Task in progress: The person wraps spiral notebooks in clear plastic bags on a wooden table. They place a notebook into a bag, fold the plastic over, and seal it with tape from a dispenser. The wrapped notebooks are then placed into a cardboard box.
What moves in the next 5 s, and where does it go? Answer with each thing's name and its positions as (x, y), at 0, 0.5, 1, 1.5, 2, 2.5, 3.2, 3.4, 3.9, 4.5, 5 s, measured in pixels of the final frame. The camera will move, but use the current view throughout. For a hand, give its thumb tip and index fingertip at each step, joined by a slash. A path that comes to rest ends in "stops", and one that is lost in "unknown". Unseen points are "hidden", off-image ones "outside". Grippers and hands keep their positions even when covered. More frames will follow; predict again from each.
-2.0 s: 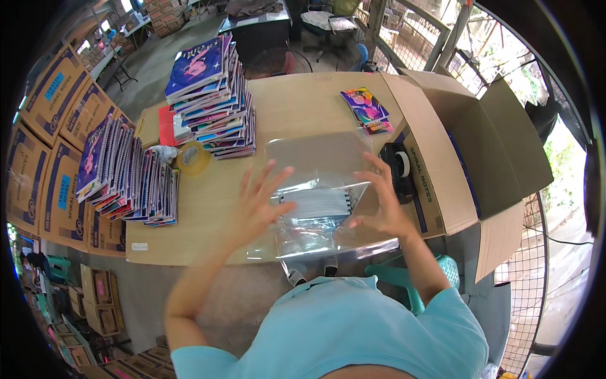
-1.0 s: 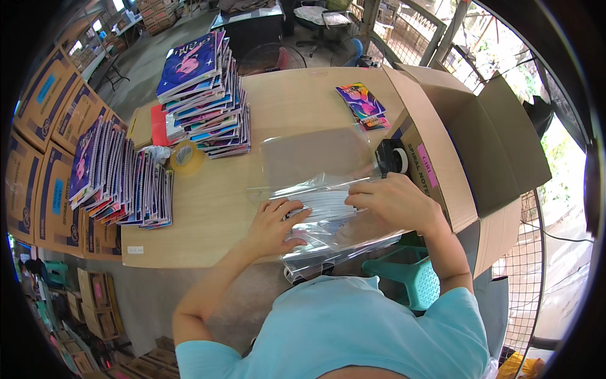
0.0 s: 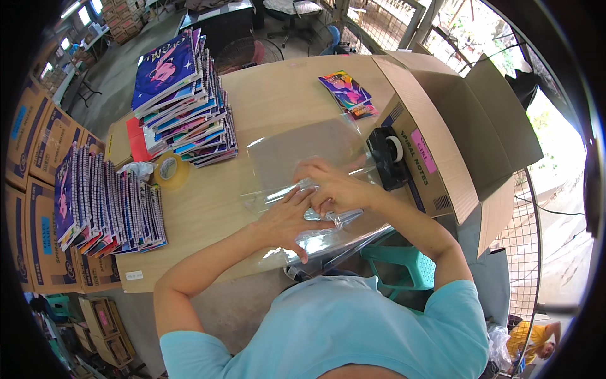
left hand: (305, 260)/(332, 225) (308, 268)/(306, 235) (293, 250)/(312, 223) (292, 250)/(311, 222) (295, 252)/(313, 222) (333, 228)/(331, 215) (313, 232)/(299, 213) (315, 210)/(301, 209) (310, 198)/(304, 191) (305, 203)/(309, 201) (311, 209)/(311, 196)
right hand: (321, 214)/(317, 207) (315, 209)/(316, 141) (330, 163)/(342, 140) (401, 172)/(400, 179) (362, 187)/(366, 148) (334, 194)/(348, 147) (342, 225)/(349, 205) (331, 202)/(340, 198) (333, 193)/(332, 179) (332, 211)/(325, 198) (331, 223)/(327, 219)

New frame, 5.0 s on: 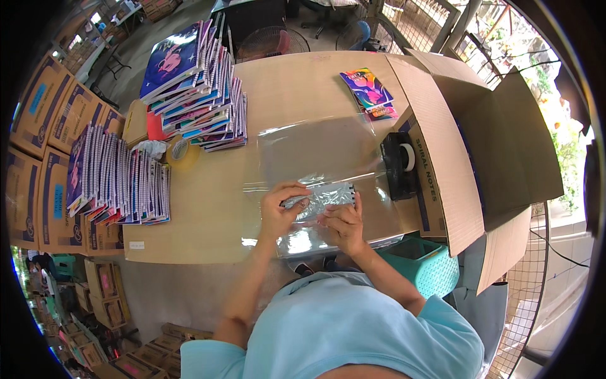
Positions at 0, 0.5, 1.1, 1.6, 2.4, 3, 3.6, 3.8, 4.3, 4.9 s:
plastic-wrapped bundle of spiral notebooks: (320, 201) (324, 200) (328, 201) (328, 203) (553, 286) (528, 149) (466, 129) (463, 129) hidden hidden
stack of spiral notebooks with pink-blue back cover: (174, 63) (174, 63) (174, 63) (174, 63) (174, 63) (174, 63) (174, 63) (174, 63) (174, 63) (192, 54)
left hand: (304, 210)/(305, 196) (310, 215)/(311, 185) (309, 213)/(310, 182) (310, 216)/(309, 184) (311, 280)/(315, 275) (427, 264)/(446, 235) (419, 255)/(440, 243) (412, 254)/(439, 226) (134, 102)/(139, 108) (170, 49)/(178, 66)
right hand: (323, 226)/(319, 222) (334, 221)/(322, 211) (414, 181)/(415, 183) (339, 215)/(337, 220) (447, 222)/(513, 170) (502, 137)/(515, 131) (450, 144)/(451, 129) (465, 138)/(466, 124) (237, 44)/(246, 36) (209, 35)/(217, 49)

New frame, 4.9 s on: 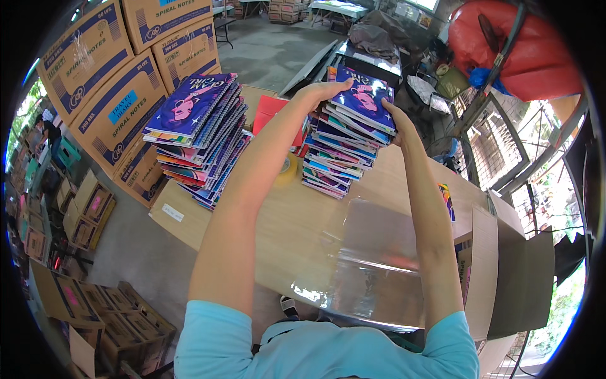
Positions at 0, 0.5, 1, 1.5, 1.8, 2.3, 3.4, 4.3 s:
stack of spiral notebooks with pink-blue back cover: (362, 101) (410, 205) (398, 273) (398, 280) (397, 280) (394, 274) (388, 268) (377, 271)
left hand: (355, 84)/(339, 99) (394, 175)/(393, 183) (385, 290)/(383, 246) (385, 295)/(381, 251) (387, 297)/(382, 252) (389, 288)/(380, 249) (382, 277)/(370, 252) (335, 299)/(335, 273)
right hand: (382, 96)/(372, 109) (424, 233)/(453, 206) (402, 294)/(422, 263) (402, 301)/(421, 269) (398, 299)/(413, 276) (397, 293)/(414, 271) (389, 278)/(406, 270) (373, 260)/(377, 251)

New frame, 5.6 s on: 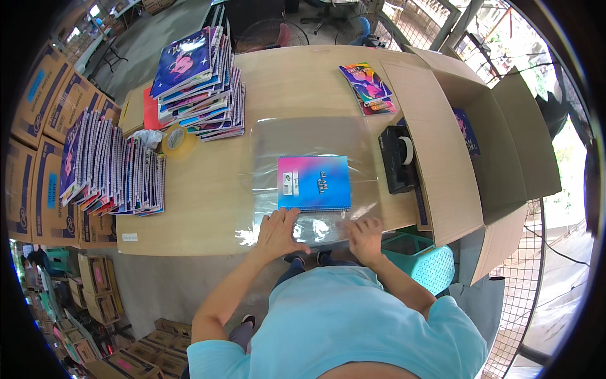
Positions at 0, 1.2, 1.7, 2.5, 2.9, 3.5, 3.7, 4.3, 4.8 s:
left hand: (295, 229)/(297, 216) (269, 216)/(273, 215) (271, 183)/(272, 192) (299, 209)/(307, 191) (289, 182)/(286, 162) (333, 223)/(330, 196) (332, 221)/(331, 197) (329, 228)/(328, 202) (331, 228)/(329, 206)
right hand: (348, 235)/(344, 219) (330, 239)/(324, 231) (332, 242)/(323, 239) (340, 222)/(336, 196) (370, 170)/(371, 166) (361, 141)/(363, 138) (304, 143)/(312, 149) (298, 156)/(312, 164) (311, 132)/(311, 128)

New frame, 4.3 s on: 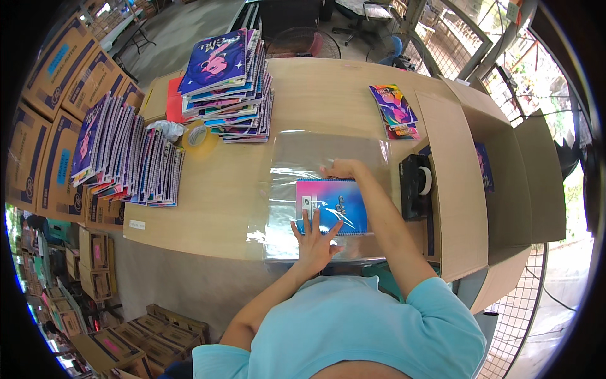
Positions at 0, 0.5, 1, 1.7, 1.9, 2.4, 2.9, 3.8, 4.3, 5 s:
clear plastic wrapping sheet: (329, 196) (328, 192) (330, 194) (329, 203) (328, 203) (328, 204) (327, 205) (332, 208) stops
left hand: (340, 247)/(343, 223) (341, 248)/(343, 226) (339, 242)/(336, 218) (349, 246)/(348, 220) (343, 244)/(342, 219) (340, 242)/(343, 218) (340, 239)/(344, 218) (339, 231)/(333, 210) (345, 227)/(335, 205) (331, 230)/(333, 209)
right hand: (319, 171)/(331, 181) (335, 149)/(335, 145) (336, 151)/(334, 145) (336, 208)/(329, 202) (333, 210)/(328, 206) (334, 205)/(327, 198) (338, 203)/(328, 193) (336, 217)/(331, 211) (334, 214)/(332, 212) (333, 243)/(342, 213)

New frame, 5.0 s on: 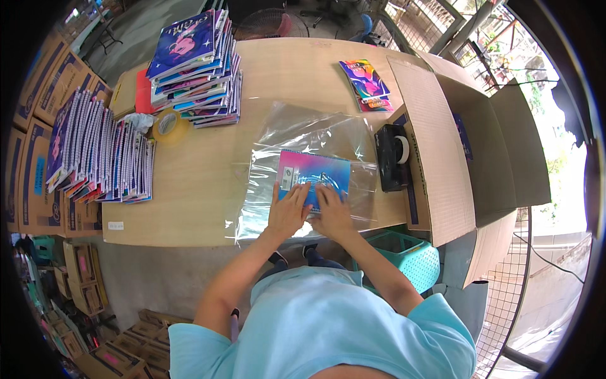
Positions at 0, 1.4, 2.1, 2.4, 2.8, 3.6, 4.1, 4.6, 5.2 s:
stack of spiral notebooks with pink-blue back cover: (313, 181) (311, 183) (312, 181) (312, 182) (308, 187) (305, 197) (313, 195) stops
clear plastic wrapping sheet: (312, 181) (309, 185) (310, 185) (311, 185) (306, 185) (305, 195) (311, 199) (314, 195) (314, 190)
left hand: (310, 205)/(310, 183) (320, 219)/(321, 192) (322, 220)/(321, 192) (269, 219)/(249, 201) (302, 205)/(295, 199) (309, 215)/(272, 198) (300, 222)/(301, 204) (291, 239)/(316, 210) (284, 243)/(309, 203)
right hand: (313, 219)/(319, 187) (375, 183)/(374, 184) (326, 188)/(340, 172) (350, 205)/(343, 175) (299, 169)/(309, 147) (312, 215)/(312, 195) (348, 146)/(353, 137) (368, 186)/(351, 178) (353, 182)/(341, 175)

